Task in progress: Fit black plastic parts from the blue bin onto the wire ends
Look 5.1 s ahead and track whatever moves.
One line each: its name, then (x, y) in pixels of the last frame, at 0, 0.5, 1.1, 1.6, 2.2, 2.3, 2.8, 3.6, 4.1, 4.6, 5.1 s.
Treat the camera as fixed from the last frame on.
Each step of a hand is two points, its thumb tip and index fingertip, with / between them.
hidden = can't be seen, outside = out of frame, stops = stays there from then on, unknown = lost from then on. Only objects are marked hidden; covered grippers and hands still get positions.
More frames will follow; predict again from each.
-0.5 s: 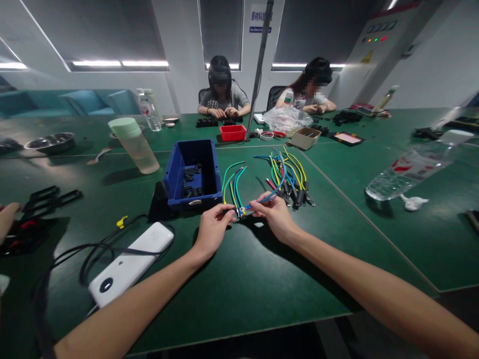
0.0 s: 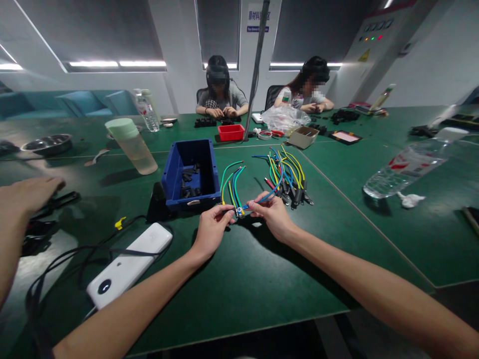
left hand: (235, 212)/(236, 208) (237, 213)/(237, 209) (238, 216)/(240, 211) stops
right hand: (250, 205)/(256, 203) (249, 206)/(255, 205) (247, 208)/(253, 208) (247, 209)/(253, 209) (246, 210)/(253, 209) (246, 211)/(252, 210) (244, 215)/(250, 213) (245, 212)/(251, 211) (248, 206)/(254, 207) (246, 208)/(253, 209) (245, 210)/(253, 210)

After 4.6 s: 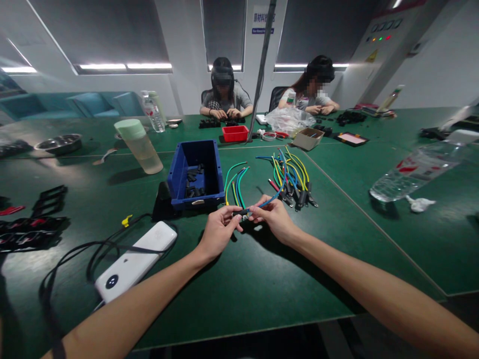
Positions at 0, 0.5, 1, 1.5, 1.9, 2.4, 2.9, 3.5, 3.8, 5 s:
blue wire with ring terminal: (280, 191) (278, 192) (279, 192) (279, 193) (274, 192) (269, 183) (263, 181) (266, 178) (283, 180) (297, 177)
black plastic sleeve: (242, 212) (243, 213) (243, 214) (243, 215) (243, 218) (244, 220) (245, 220) (247, 216) (265, 203) (291, 192)
left hand: (244, 216)/(243, 211) (244, 217)/(245, 212) (244, 218)/(246, 212) (245, 220)/(246, 215) (244, 223)/(246, 218) (243, 225)/(247, 218) (249, 226)/(248, 218) (244, 226)/(244, 214) (239, 226)/(242, 218) (241, 224)/(245, 221)
right hand: (250, 209)/(256, 209) (249, 210)/(256, 210) (249, 210)/(256, 211) (250, 209)/(256, 211) (248, 211)/(254, 208) (249, 210)/(249, 200) (250, 208)/(251, 193) (250, 206)/(254, 184) (269, 195)/(274, 174) (292, 183)/(294, 177)

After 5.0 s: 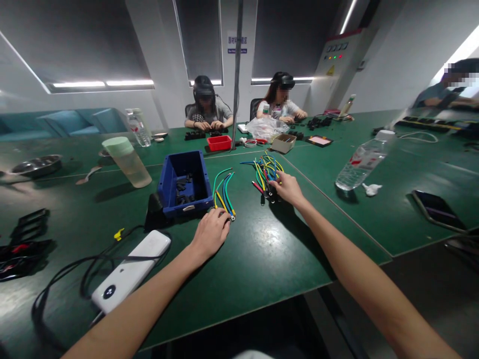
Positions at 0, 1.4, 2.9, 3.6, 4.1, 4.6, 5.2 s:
yellow wire with ring terminal: (220, 198) (220, 198) (235, 197) (243, 199) stops
left hand: (229, 222)/(232, 219) (231, 224)/(234, 221) (230, 229)/(236, 226) (207, 205)/(210, 196) (194, 195)/(193, 193) (194, 198)/(197, 193) (196, 189)/(194, 185)
right hand: (271, 182)/(272, 177) (273, 181)/(277, 175) (236, 184)/(234, 190) (248, 178)/(244, 185) (250, 180)/(244, 188) stops

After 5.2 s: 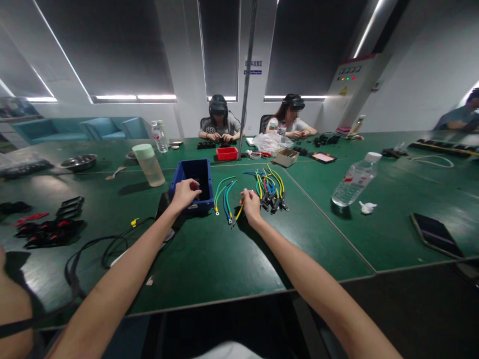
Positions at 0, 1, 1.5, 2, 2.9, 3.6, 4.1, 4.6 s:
black plastic sleeve: (200, 191) (209, 207) (215, 217) (214, 211) stops
left hand: (201, 191)/(199, 187) (217, 225)/(227, 220) (216, 217)/(219, 217) (214, 212)/(216, 208) stops

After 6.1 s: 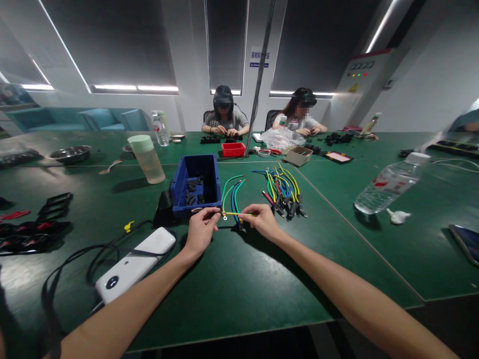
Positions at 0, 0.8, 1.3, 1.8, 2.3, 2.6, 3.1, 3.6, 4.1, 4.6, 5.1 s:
left hand: (223, 215)/(221, 211) (226, 218)/(226, 215) stops

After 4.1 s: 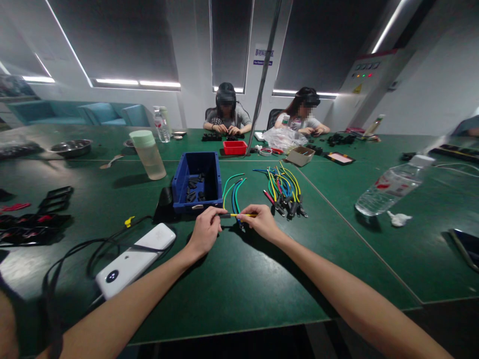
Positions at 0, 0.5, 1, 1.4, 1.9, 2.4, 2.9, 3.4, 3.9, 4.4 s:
yellow wire with ring terminal: (244, 215) (244, 216) (245, 216) (245, 216) (245, 217) (245, 216) (245, 215) (244, 214) (244, 213) (250, 205)
right hand: (238, 217)/(240, 219) (237, 217)/(240, 219) (237, 218)/(240, 219) (237, 218)/(240, 219) (237, 219)/(240, 220) (237, 218)/(240, 218) (237, 218)/(240, 217) (238, 217)/(241, 217) (239, 214)/(242, 215) (256, 197)/(253, 197)

